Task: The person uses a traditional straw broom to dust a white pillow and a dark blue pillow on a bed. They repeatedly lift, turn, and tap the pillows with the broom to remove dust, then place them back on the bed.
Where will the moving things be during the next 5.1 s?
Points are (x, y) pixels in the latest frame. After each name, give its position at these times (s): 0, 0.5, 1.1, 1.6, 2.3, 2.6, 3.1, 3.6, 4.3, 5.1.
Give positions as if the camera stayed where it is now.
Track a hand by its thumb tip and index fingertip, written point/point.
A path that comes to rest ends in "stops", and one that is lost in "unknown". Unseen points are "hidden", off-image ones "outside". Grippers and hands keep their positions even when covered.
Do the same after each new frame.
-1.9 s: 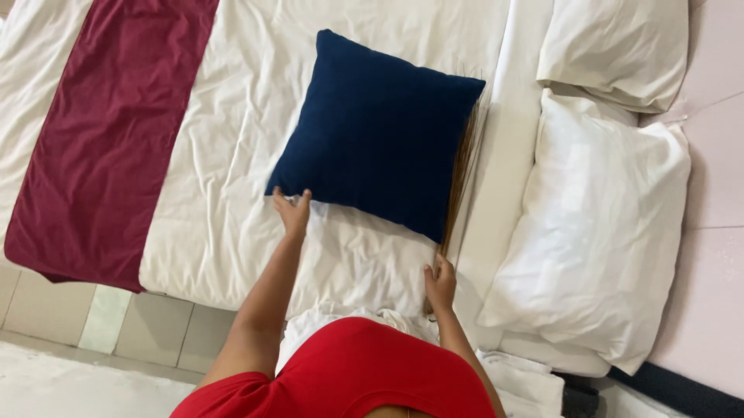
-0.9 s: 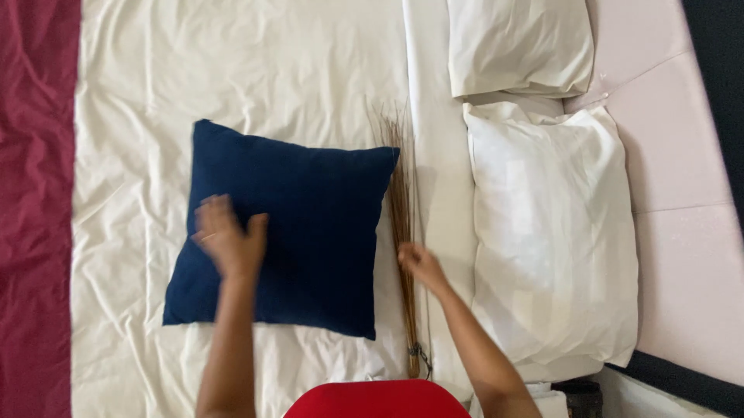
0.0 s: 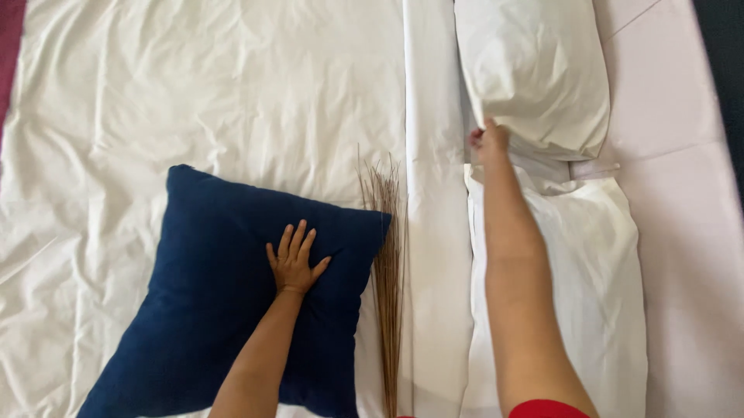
white pillow: (535, 72) (513, 298) outside outside outside outside outside outside outside outside
straw broom: (388, 296) (388, 296) (388, 296) (388, 296) (388, 296) (386, 302) (428, 267) (405, 285) (389, 275) (442, 293)
left hand: (331, 254)/(315, 228) (301, 294)/(302, 269) outside/(311, 384) outside outside outside outside outside outside outside
right hand: (488, 117)/(489, 123) (599, 240)/(600, 203) outside outside outside/(395, 388) outside/(392, 409) outside outside outside outside

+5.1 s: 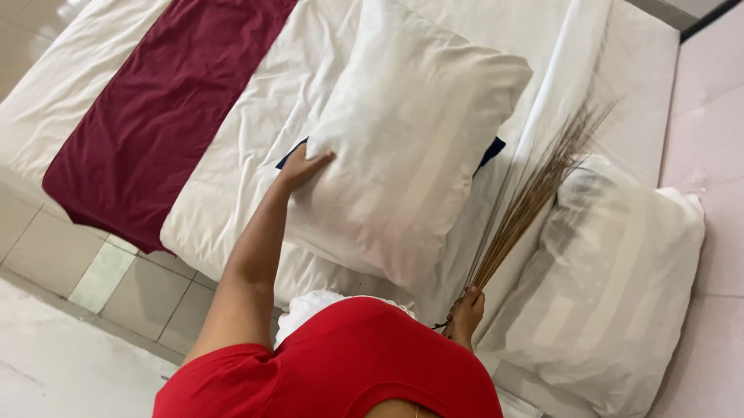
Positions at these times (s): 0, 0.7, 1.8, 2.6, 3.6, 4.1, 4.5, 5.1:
white pillow: (401, 145) (416, 108) (420, 163) (426, 172) (431, 173) (427, 170) (427, 170) (442, 169)
straw broom: (523, 215) (550, 235) (524, 177) (438, 162) (382, 171) (536, 175) (467, 179) (541, 249)
left hand: (337, 156)/(321, 150) (418, 73)/(414, 59) (367, 165)/(352, 142) (272, 174)/(276, 184) (282, 182)/(283, 192) (316, 160)/(302, 135) (380, 170)/(368, 135) (352, 181)/(311, 159)
right hand: (475, 288)/(465, 293) (495, 308)/(482, 306) (477, 258)/(497, 253) (438, 264)/(451, 244) (439, 267)/(443, 266) (491, 274)/(502, 270) (467, 278)/(483, 270) (487, 306)/(495, 301)

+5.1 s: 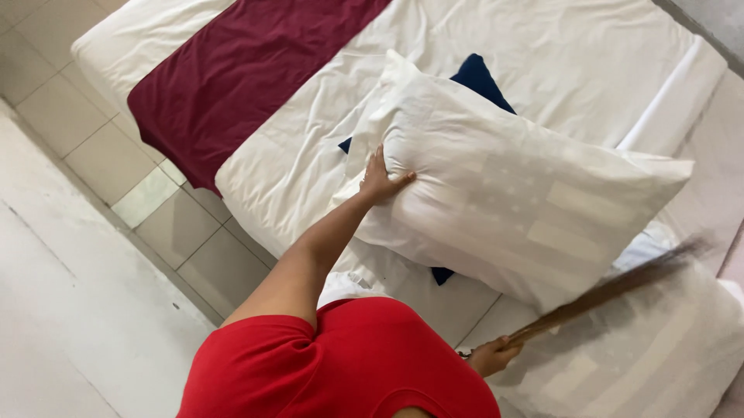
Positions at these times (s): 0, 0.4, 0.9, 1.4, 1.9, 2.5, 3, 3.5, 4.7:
dark blue pillow: (480, 81) (480, 81) (480, 81) (480, 81) (480, 81) (480, 81) (480, 81) (480, 81) (429, 186)
white pillow: (511, 192) (506, 186) (498, 176) (494, 172) (485, 172) (544, 158) outside (742, 203) outside
straw broom: (587, 302) (483, 200) (604, 255) (580, 301) (479, 342) (479, 342) (479, 342) (479, 342) (538, 250)
left hand: (414, 177)/(379, 145) (408, 169)/(380, 169) (404, 164)/(390, 176) (381, 141)/(365, 164) (364, 141)/(355, 146) (404, 89)/(386, 96) unknown
right hand: (509, 341)/(519, 339) (455, 281)/(454, 284) (532, 319)/(536, 318) (509, 342)/(519, 348) (532, 312)/(531, 310) (528, 275)/(515, 273) (738, 264)/(722, 256) (654, 237)/(661, 251) (482, 307)/(490, 304)

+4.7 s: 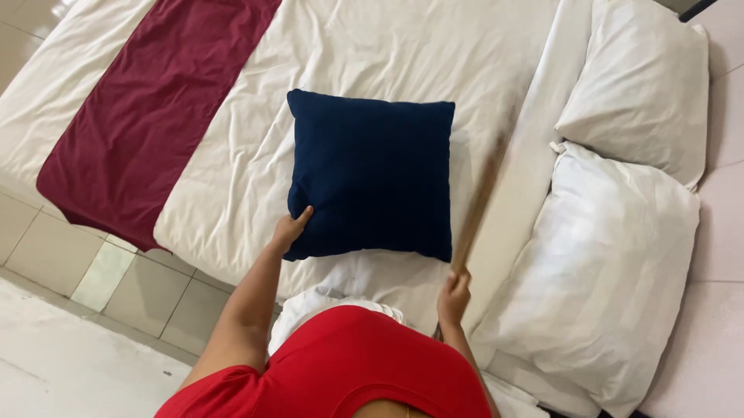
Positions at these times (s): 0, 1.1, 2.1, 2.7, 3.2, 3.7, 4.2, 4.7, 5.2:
dark blue pillow: (371, 174) (373, 176) (369, 181) (364, 180) (364, 179) (364, 179) (368, 177) (367, 178) (387, 168)
straw broom: (479, 203) (422, 195) (534, 205) (497, 228) (333, 242) (360, 193) (470, 214) (474, 222) (485, 224)
left hand: (312, 207)/(303, 222) (312, 204)/(307, 215) (378, 255)/(377, 242) (348, 243)/(354, 235) (300, 216)/(312, 222) (331, 224)/(319, 228) (337, 217)/(318, 217) (343, 207)/(326, 211) (348, 163)/(347, 168)
right hand: (448, 273)/(456, 267) (430, 270)/(433, 258) (489, 268)/(490, 267) (485, 274)/(494, 251) (385, 279)/(379, 258) (411, 270)/(412, 248) (463, 271)/(474, 255) (458, 273)/(472, 261) (446, 270)/(464, 258)

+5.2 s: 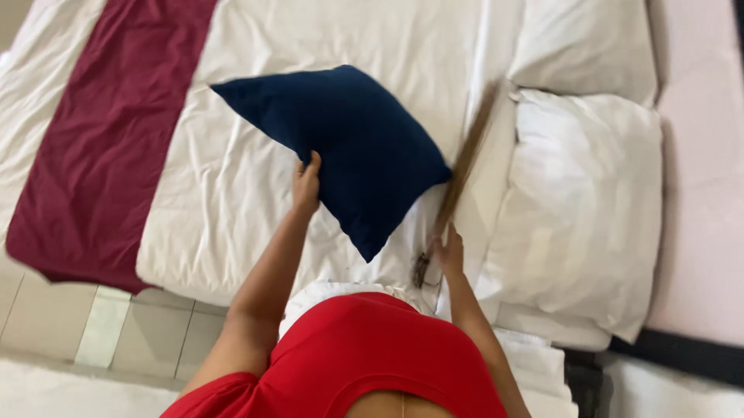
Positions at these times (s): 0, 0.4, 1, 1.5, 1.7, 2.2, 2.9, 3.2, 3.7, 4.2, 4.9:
dark blue pillow: (349, 145) (360, 132) (381, 188) (337, 188) (328, 187) (336, 181) (360, 156) (345, 152) (302, 170) (286, 182) (286, 180)
straw broom: (458, 180) (468, 179) (468, 179) (468, 179) (468, 179) (459, 177) (406, 162) (418, 189) (357, 171) (328, 185) (403, 190)
left hand: (313, 153)/(314, 160) (283, 165)/(280, 180) (320, 214)/(310, 236) (292, 202)/(287, 223) (290, 203)/(281, 227) (293, 189)/(288, 217) (327, 171)/(317, 185) (306, 167)/(300, 174) (284, 210)/(256, 211) (239, 250)/(239, 262) (263, 240)/(256, 250)
right hand: (435, 237)/(450, 222) (390, 295)/(378, 288) (375, 337)/(373, 328) (373, 308)/(379, 309) (358, 318)/(364, 315) (417, 272)/(436, 260) (405, 239)/(410, 229) (421, 255)/(424, 263) (399, 251)/(404, 256) (392, 248)/(397, 247) (425, 252)/(430, 255)

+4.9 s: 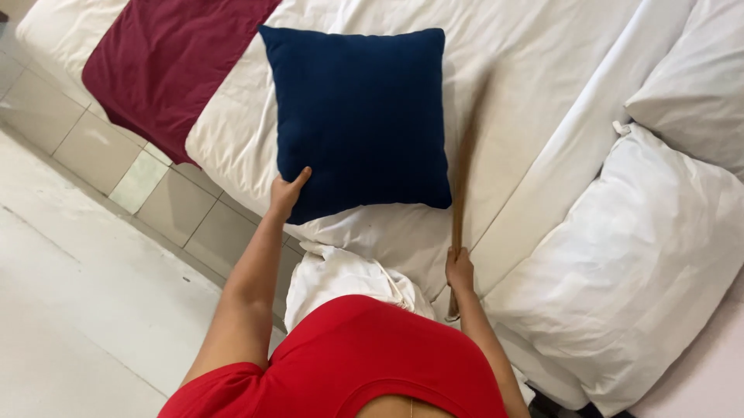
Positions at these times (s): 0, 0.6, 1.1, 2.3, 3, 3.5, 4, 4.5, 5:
dark blue pillow: (360, 122) (305, 156) (210, 240) (405, 141) (398, 142) (397, 141) (400, 140) (403, 68) (377, 130)
straw broom: (463, 180) (508, 133) (377, 247) (515, 112) (485, 139) (550, 120) (440, 163) (550, 149) (454, 125)
left hand: (310, 169)/(299, 176) (294, 209)/(276, 222) (201, 282)/(197, 318) (356, 221)/(336, 217) (338, 233)/(334, 237) (337, 236)/(331, 240) (358, 196)/(333, 196) (401, 108)/(388, 75) (369, 197)/(354, 154)
right hand: (453, 247)/(456, 252) (492, 207)/(495, 215) (427, 269)/(433, 263) (491, 211)/(491, 221) (480, 227)/(486, 231) (528, 210)/(502, 214) (451, 225)/(451, 235) (509, 241)/(495, 249) (447, 207)/(450, 198)

